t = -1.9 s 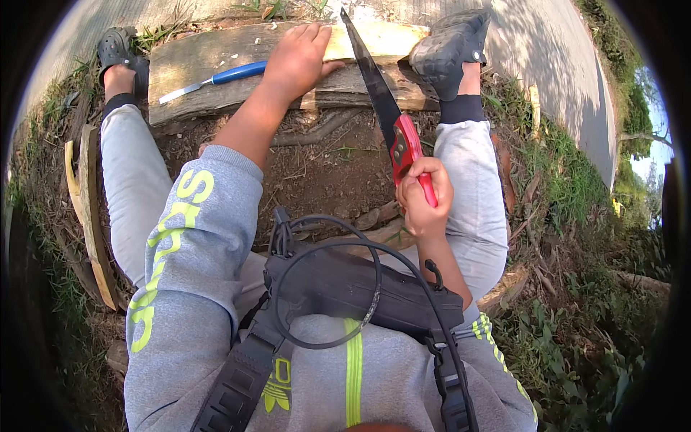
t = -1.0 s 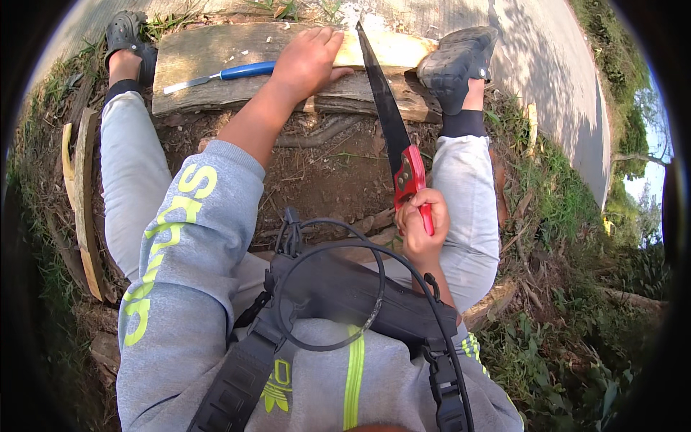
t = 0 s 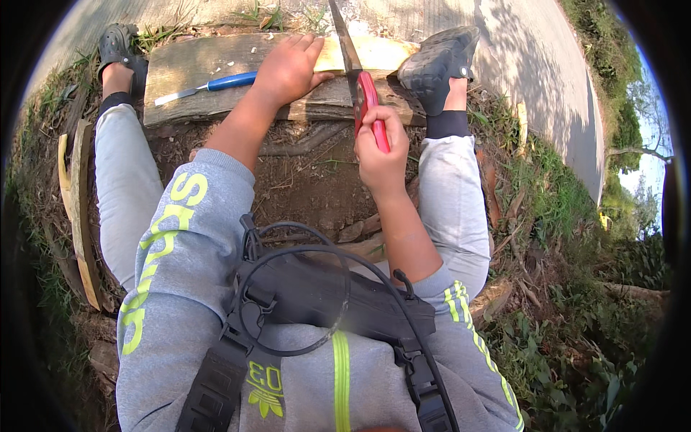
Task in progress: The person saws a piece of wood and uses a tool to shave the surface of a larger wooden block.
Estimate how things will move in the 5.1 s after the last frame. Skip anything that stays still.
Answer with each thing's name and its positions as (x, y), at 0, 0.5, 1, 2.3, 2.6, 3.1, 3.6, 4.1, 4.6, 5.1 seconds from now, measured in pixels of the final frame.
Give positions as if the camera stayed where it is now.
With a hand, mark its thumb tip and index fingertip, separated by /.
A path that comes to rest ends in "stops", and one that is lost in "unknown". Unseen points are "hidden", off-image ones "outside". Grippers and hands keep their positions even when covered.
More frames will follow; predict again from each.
red-handled hand saw: (360, 78) (357, 60) (353, 54) (386, 155) (357, 64) (384, 159) (367, 104) (361, 73) (359, 72) (381, 150)
small pale notched wood piece: (369, 54) (374, 55) (374, 54) (361, 55) (341, 52) (366, 66) (345, 65) (325, 65) (372, 53) (362, 55)
right hand: (363, 131)/(366, 124) (361, 116)/(362, 108) (360, 102)/(361, 94) (395, 204)/(399, 199) (360, 96)/(361, 88) (390, 213)/(390, 208) (359, 135)/(361, 127) (349, 69)/(350, 61) (365, 113)/(367, 106) (388, 203)/(390, 196)

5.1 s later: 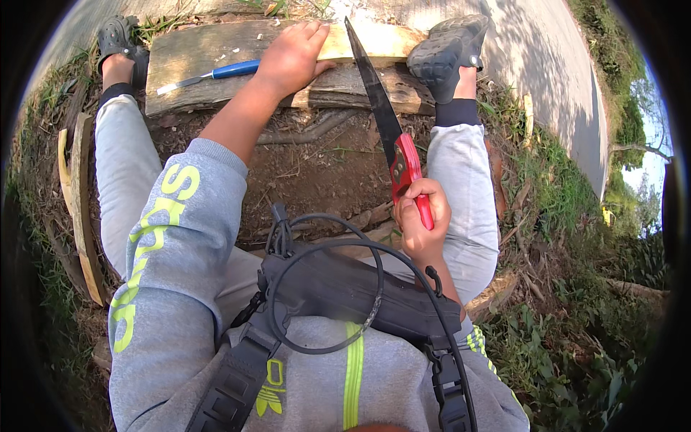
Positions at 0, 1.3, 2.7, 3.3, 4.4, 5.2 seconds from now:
red-handled hand saw: (393, 135) (385, 132) (367, 32) (405, 141) (463, 175) (432, 164)
small pale notched wood piece: (373, 41) (367, 43) (392, 37) (371, 41) (371, 41) (358, 37)
left hand: (329, 59)/(329, 25) (326, 59)/(325, 24) (332, 57)/(333, 21) (330, 58)/(327, 22) (348, 76)/(342, 51) (330, 64)/(313, 28)
right hand: (399, 189)/(402, 183) (392, 183)/(393, 177) (370, 63)/(367, 56) (416, 211)/(415, 203) (447, 223)/(455, 213) (425, 225)/(429, 217)

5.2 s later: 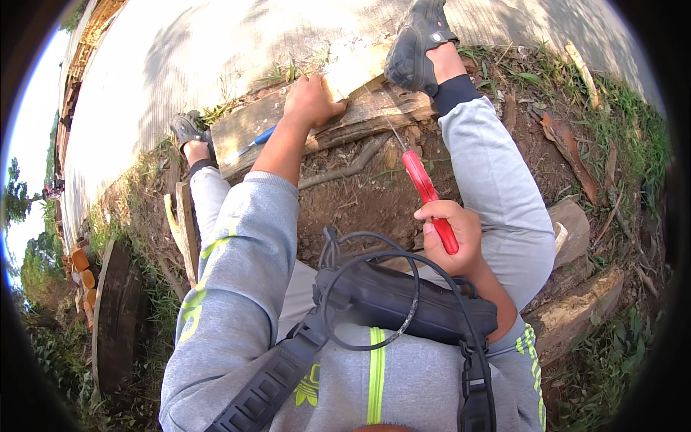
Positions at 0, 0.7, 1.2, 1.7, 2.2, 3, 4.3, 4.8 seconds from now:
red-handled hand saw: (410, 160) (410, 177) (444, 221) (423, 212) (457, 211) (397, 185) (421, 193) (415, 192)
small pale notched wood piece: (354, 71) (375, 96) (358, 113) (341, 131) (345, 129) (355, 158) (322, 184) (321, 186)
left hand: (341, 105)/(317, 81) (382, 129)/(347, 115) (360, 152)/(327, 132) (337, 156)/(318, 159) (313, 162)/(300, 144) (309, 184)/(313, 163) (285, 160)/(272, 168) (295, 171)/(278, 166)
right hand: (429, 223)/(420, 213) (436, 247)/(432, 237) (465, 286)/(467, 275) (454, 267)/(453, 254) (471, 272)/(472, 258) (423, 249)/(416, 235) (432, 251)/(426, 236) (429, 255)/(422, 240)

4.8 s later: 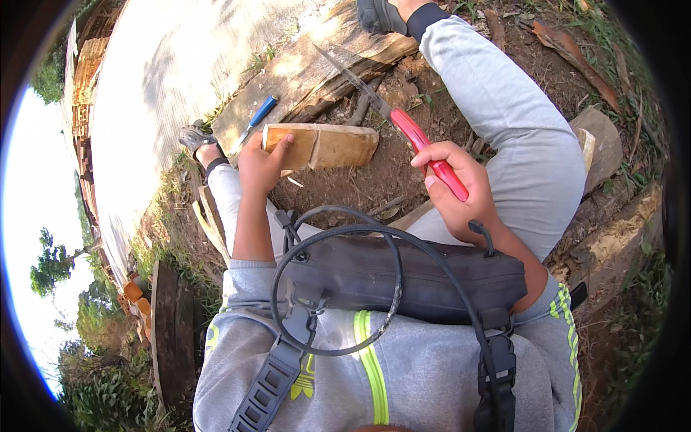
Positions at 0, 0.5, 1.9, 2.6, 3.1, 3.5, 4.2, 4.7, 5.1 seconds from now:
red-handled hand saw: (395, 116) (402, 99) (266, 158) (317, 145) (282, 160) (464, 255) (609, 158) (571, 203) (591, 191)
small pale notched wood piece: (321, 146) (259, 78) (319, 74) (334, 76) (347, 72) (340, 67) (324, 82) (272, 146) (287, 194)
left hand: (290, 138)/(275, 139) (205, 94)/(211, 94) (285, 109)/(295, 105) (307, 118)/(318, 116) (323, 114)/(335, 112) (313, 106)/(325, 105) (298, 121)/(307, 120) (242, 163)/(238, 159) (274, 202)/(260, 201)
right hand: (432, 180)/(418, 165) (448, 172)/(437, 153) (354, 182)/(341, 168) (392, 172)/(377, 163) (429, 197)/(419, 174) (598, 277)/(601, 257) (599, 182)/(602, 162) (540, 221)/(541, 214) (558, 209)/(567, 193)

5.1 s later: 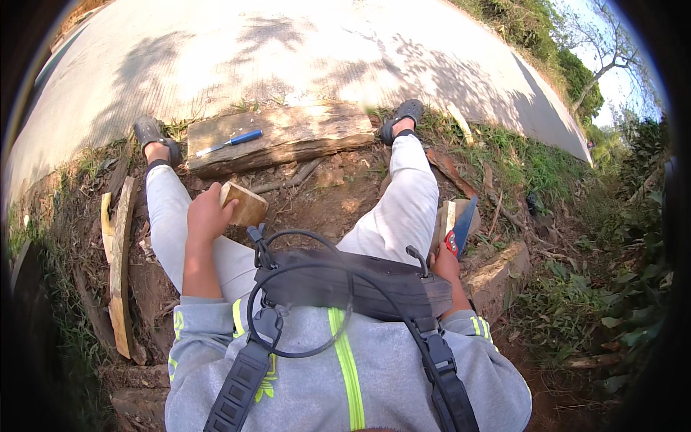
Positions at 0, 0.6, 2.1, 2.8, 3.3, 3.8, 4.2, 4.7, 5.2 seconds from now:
red-handled hand saw: (459, 230) (446, 246) hidden hidden hidden hidden hidden hidden hidden
small pale notched wood piece: (243, 204) (239, 202) (226, 199) (274, 218) stops
large weathered wooden block: (283, 137) (283, 137) (279, 151) (268, 146) (273, 152) (273, 153) (276, 154) (283, 163) (276, 159)
left hand: (235, 202)/(220, 199) (225, 198)/(212, 192) (205, 190)/(200, 189) (232, 174)/(211, 190) (199, 168)/(184, 179) (195, 169)/(182, 178) (195, 169)/(183, 178) (190, 172)/(180, 179) (177, 170)/(182, 184)
right hand: (436, 256)/(441, 245) (440, 202)/(445, 189) (371, 122)/(376, 131) (328, 113)/(339, 104) (349, 114)/(358, 110) (358, 114)/(361, 127) (365, 118)/(364, 128) (377, 137)/(371, 142) (355, 119)/(363, 120)

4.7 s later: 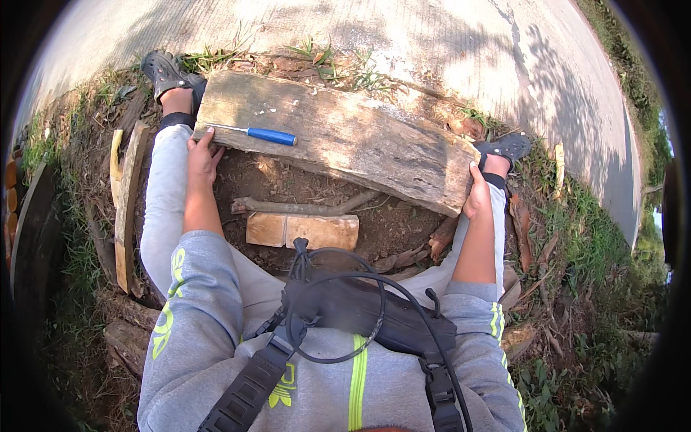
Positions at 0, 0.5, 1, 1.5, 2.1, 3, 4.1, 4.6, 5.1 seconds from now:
large weathered wooden block: (340, 136) (331, 127) (326, 128) (330, 125) (334, 126) (335, 126) (314, 134) (333, 133) (337, 134)
left hand: (211, 128)/(201, 128) (193, 126)/(205, 131) (194, 126)/(212, 112) (202, 115)/(216, 113) (199, 117)/(212, 111) (203, 125)/(212, 125) (234, 127)/(227, 126) (288, 143)/(262, 132) (296, 153)/(265, 135)
right hand: (470, 162)/(460, 159) (455, 122)/(464, 125) (450, 111)/(460, 125) (473, 135)/(470, 135) (469, 134)/(475, 135) (465, 173)/(466, 182) (451, 278)/(451, 257) (335, 210)/(348, 196) (339, 240)/(350, 224)

